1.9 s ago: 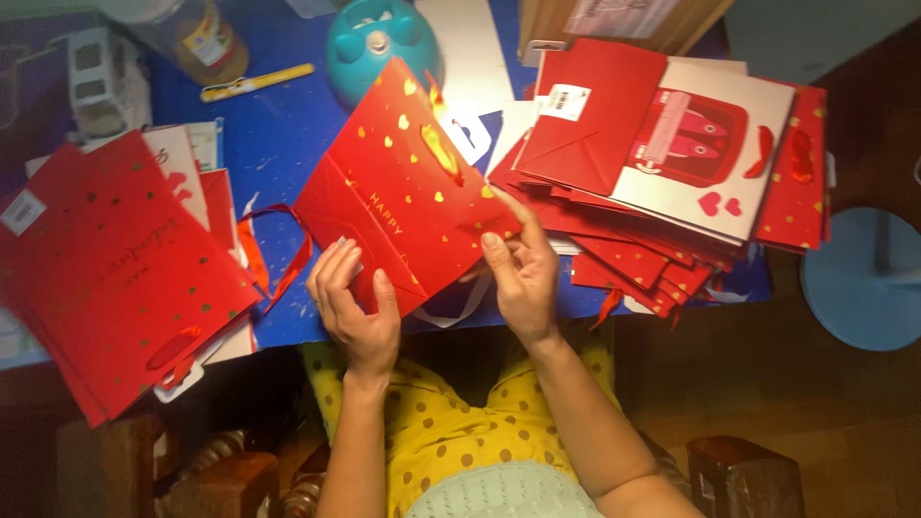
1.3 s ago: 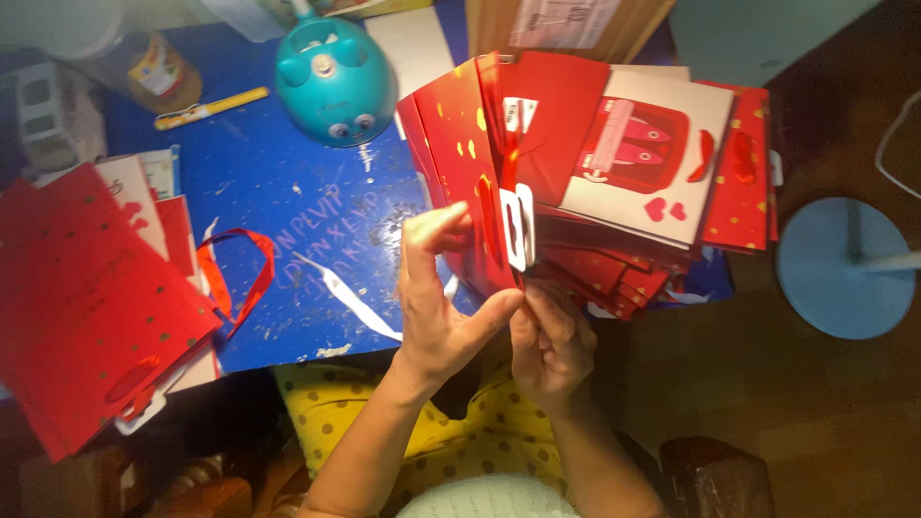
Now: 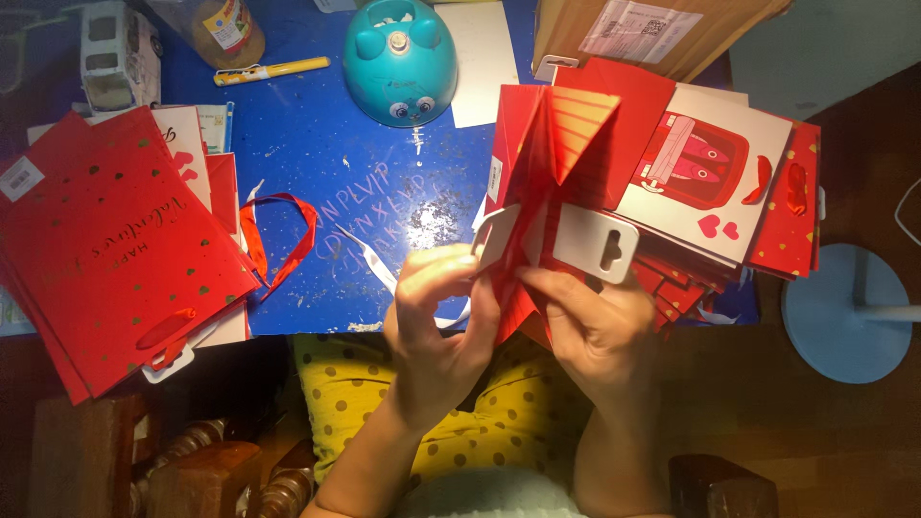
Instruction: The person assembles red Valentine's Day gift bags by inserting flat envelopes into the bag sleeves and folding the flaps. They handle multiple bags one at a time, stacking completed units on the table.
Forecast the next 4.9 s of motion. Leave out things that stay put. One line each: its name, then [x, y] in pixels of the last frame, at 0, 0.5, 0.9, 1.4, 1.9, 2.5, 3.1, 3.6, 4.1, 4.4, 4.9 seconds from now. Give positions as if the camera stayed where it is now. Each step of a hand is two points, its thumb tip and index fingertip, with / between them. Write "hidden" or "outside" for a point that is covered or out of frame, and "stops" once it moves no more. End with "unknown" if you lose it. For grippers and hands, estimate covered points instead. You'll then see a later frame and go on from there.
red gift bag with gold hearts and white hang tag: [547, 201] [533, 208] [541, 198] [670, 131] stops
red gift bag with gold hearts: [127, 248] [127, 248] [127, 248] [127, 248] [127, 248] [93, 204] [358, 207] [371, 227] [285, 129] [397, 205] [401, 210]
white ribbon: [383, 273] [383, 273] [383, 273] [406, 297] [298, 186] [281, 190] stops
left hand: [491, 277]/[461, 257] [489, 286]/[464, 274] [481, 294]/[470, 269] [497, 297]/[484, 274] [331, 204]/[288, 175] [227, 225]/[199, 206] [430, 198]/[406, 133] [414, 346]/[407, 244] [270, 127]/[299, 94] [417, 105]/[448, 32] [502, 258]/[485, 197]
right hand: [555, 288]/[529, 269] [549, 286]/[566, 234] [562, 270]/[614, 204] [792, 251]/[893, 223] [569, 380]/[552, 353] [433, 257]/[404, 210] [507, 243]/[491, 177] [540, 432]/[528, 377] [587, 314]/[588, 240] [598, 298]/[602, 215] [593, 384]/[593, 300]

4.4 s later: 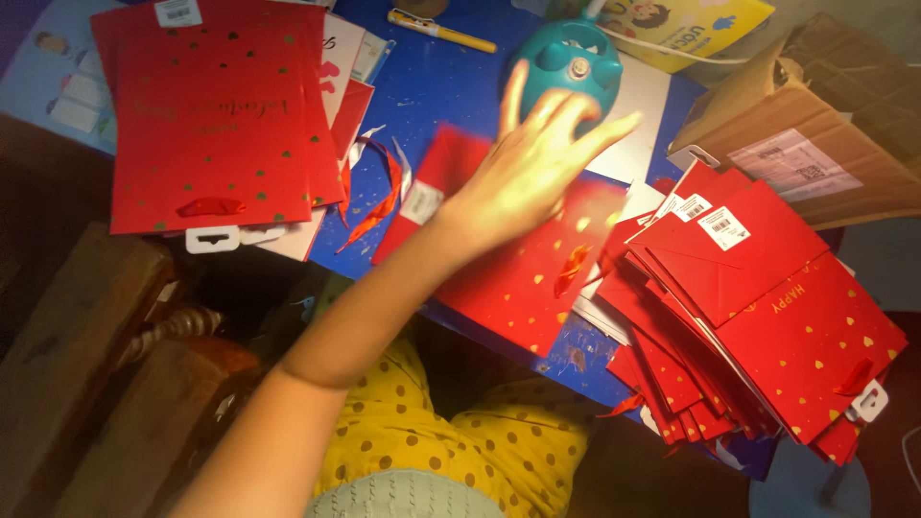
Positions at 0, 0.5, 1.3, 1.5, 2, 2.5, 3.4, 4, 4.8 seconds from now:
red gift bag with gold hearts: [501, 242] [484, 234] [477, 230] [476, 228] [469, 226] [474, 226] [479, 222] [479, 224] [461, 226]
left hand: [565, 166]/[634, 124] [551, 323]/[566, 263] [519, 294]/[518, 274] [517, 291]/[515, 274] [526, 294]/[527, 264] [538, 287]/[546, 261] [537, 84]/[522, 55] [523, 73]/[516, 72] [501, 224]/[504, 215]
right hand: [685, 450]/[734, 387] outside/[706, 469] [545, 282]/[553, 248] [539, 281]/[541, 254] [546, 259]/[543, 246] [559, 243]/[564, 224] [517, 223]/[518, 210] [517, 223]/[518, 209] [545, 224]/[520, 234]

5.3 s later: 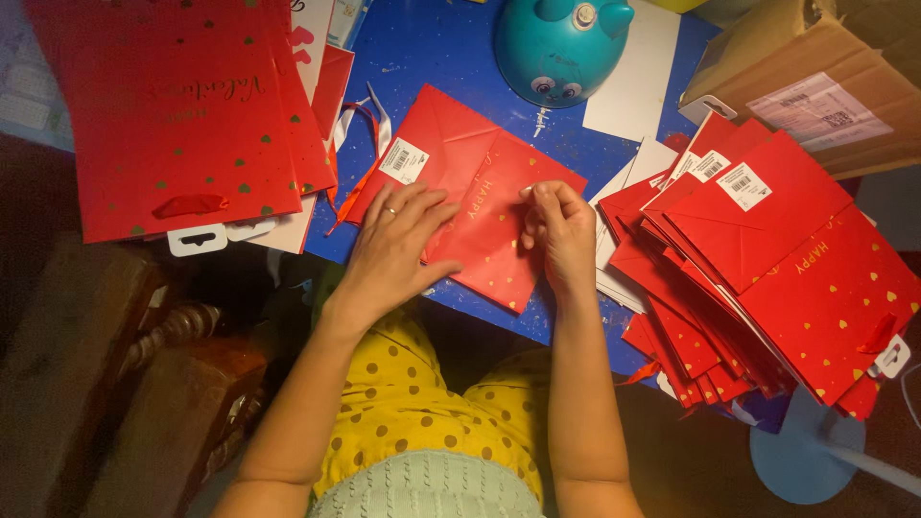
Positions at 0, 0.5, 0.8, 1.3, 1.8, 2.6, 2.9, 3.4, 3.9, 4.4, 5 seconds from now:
red gift bag with gold hearts: [465, 197] [476, 184] [477, 181] [478, 182] [478, 183] [475, 197] [473, 202] [476, 198] [474, 197] [464, 197] [594, 220]
left hand: [458, 264]/[454, 206] [485, 274]/[466, 221] [485, 272]/[462, 230] [482, 270]/[464, 230] [480, 264]/[467, 228] [487, 270]/[474, 241] [492, 294]/[479, 228] [489, 290]/[485, 226] [488, 290]/[480, 222] [479, 303]/[468, 218] [518, 282]/[562, 253]
right hand: [543, 185]/[530, 197] [508, 168]/[496, 183] [500, 173]/[486, 188] [495, 173]/[493, 183] [496, 180]/[495, 186] [516, 277]/[559, 236] [506, 282]/[549, 238] [504, 277]/[545, 230] [533, 289]/[569, 243] [570, 276]/[566, 234] [654, 341]/[692, 300]

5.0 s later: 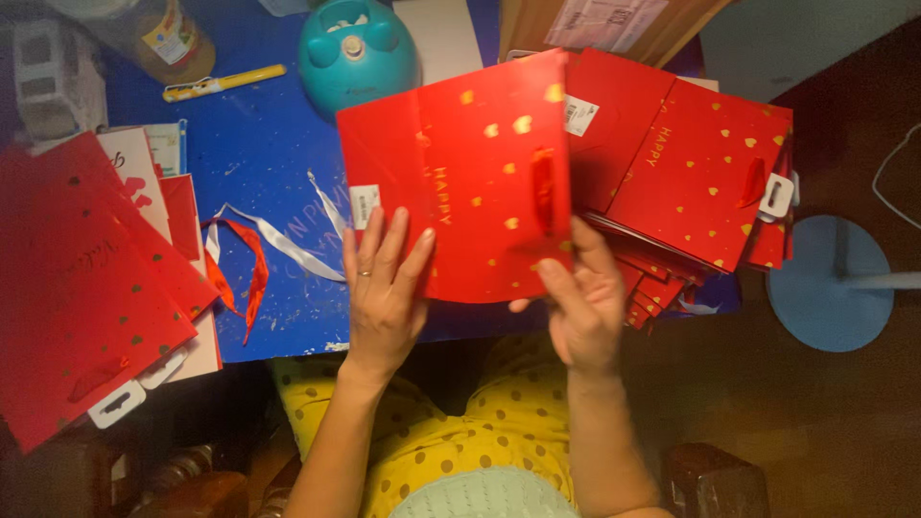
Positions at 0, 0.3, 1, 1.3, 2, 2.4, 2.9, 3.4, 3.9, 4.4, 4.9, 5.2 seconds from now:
red gift bag with gold hearts: [458, 184] [672, 182] [629, 143] stops
white ribbon: [299, 255] [299, 255] [299, 255] [282, 242] [188, 170] [221, 236] stops
red ribbon: [245, 273] [245, 273] [245, 273] [245, 273] [219, 231] stops
stack of flat red Valentine's gift bags: [72, 295] [72, 295] [72, 295] [72, 295] [72, 295] [45, 246] [34, 238] [21, 226] [7, 209] [30, 210] outside [122, 117]
left hand: [421, 272]/[431, 228] [591, 242]/[625, 193] [489, 282]/[492, 242] [350, 288]/[339, 259] [250, 313]/[237, 297] [232, 320]/[224, 312] [215, 321]/[164, 304] [162, 359]/[76, 385] [154, 352]/[82, 366] [148, 357]/[85, 366] [176, 330]/[109, 321] [223, 306]/[164, 283]
right hand: [547, 263]/[559, 211] [769, 275]/[818, 223] [620, 254]/[638, 223] [351, 274]/[331, 229] [239, 231]/[214, 201] [171, 281]/[142, 215] [161, 225]/[111, 208] [150, 237]/[108, 230] [139, 294]/[52, 238] [124, 278]/[58, 247] [113, 189]/[54, 187] [280, 170]/[249, 139]

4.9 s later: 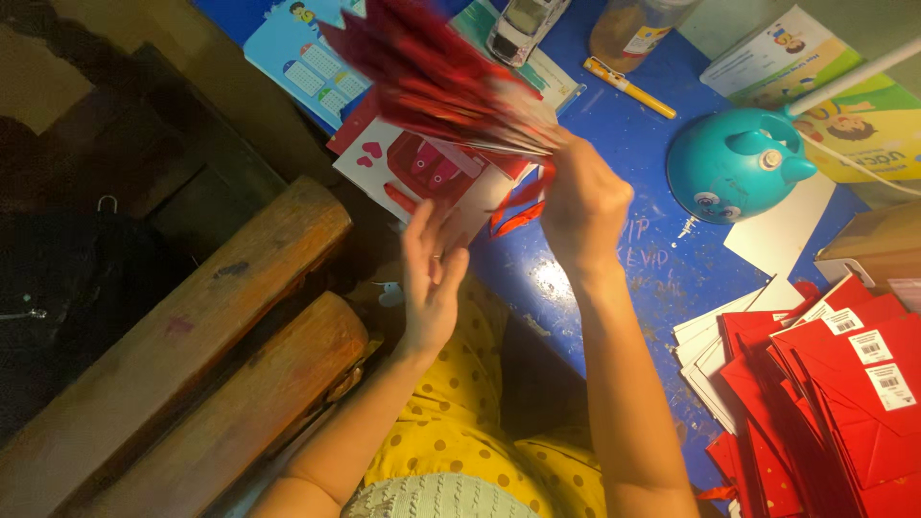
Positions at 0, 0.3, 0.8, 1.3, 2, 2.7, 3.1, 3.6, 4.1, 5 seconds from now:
stack of flat red Valentine's gift bags: [446, 83] [597, 112] [646, 219] [653, 215] [644, 235] stops
left hand: [463, 252]/[429, 203] [505, 268]/[488, 217] [636, 314]/[601, 220] [637, 345]/[639, 253] [596, 336]/[635, 289] [602, 337]/[613, 269] [571, 292]/[588, 273] [571, 332]/[579, 305] [567, 329]/[577, 310] [596, 284]/[607, 281]
right hand: [559, 153]/[549, 130] [644, 232]/[664, 203] [624, 341]/[638, 327] [594, 344]/[620, 309] [628, 333]/[635, 308] [629, 335]/[641, 310] [630, 330]/[641, 310] [627, 331]/[636, 312] stops

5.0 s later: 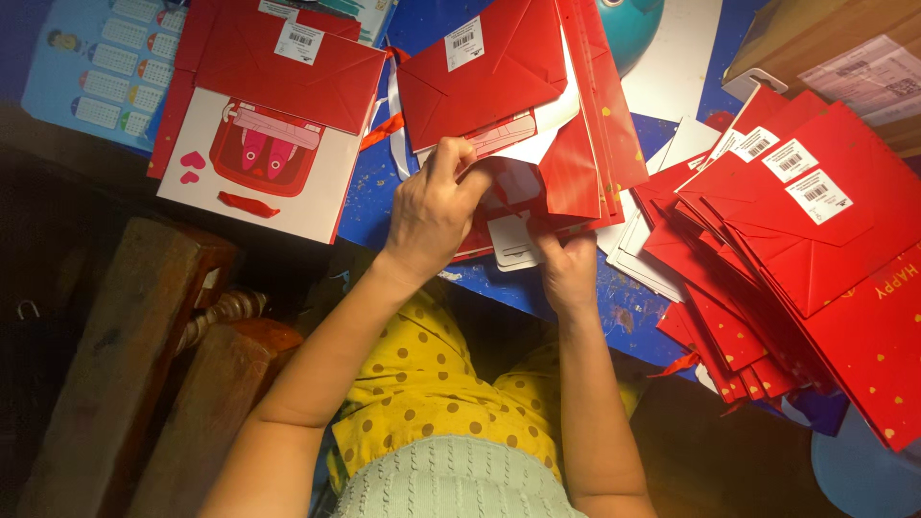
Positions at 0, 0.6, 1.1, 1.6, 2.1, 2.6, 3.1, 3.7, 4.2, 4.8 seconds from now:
stack of flat red Valentine's gift bags: [511, 112] [514, 113] [510, 117] [498, 104] [455, 113] [423, 118] [438, 119] [414, 118] [414, 119] [451, 126]
left hand: [471, 185]/[480, 177] [476, 206]/[479, 204] [521, 280]/[518, 223] [471, 242]/[470, 183] [482, 262]/[452, 191] [476, 268]/[436, 206] [464, 251]/[438, 206] [445, 230]/[428, 211] [466, 263]/[435, 218] [448, 243]/[440, 255]
right hand: [533, 224]/[541, 197] [533, 226]/[553, 192] [584, 223]/[549, 196] [555, 248]/[537, 178] [504, 259]/[488, 195] [477, 274]/[494, 193] [487, 238]/[489, 205] [466, 249]/[477, 202] [462, 238]/[465, 203] [486, 212]/[488, 183]

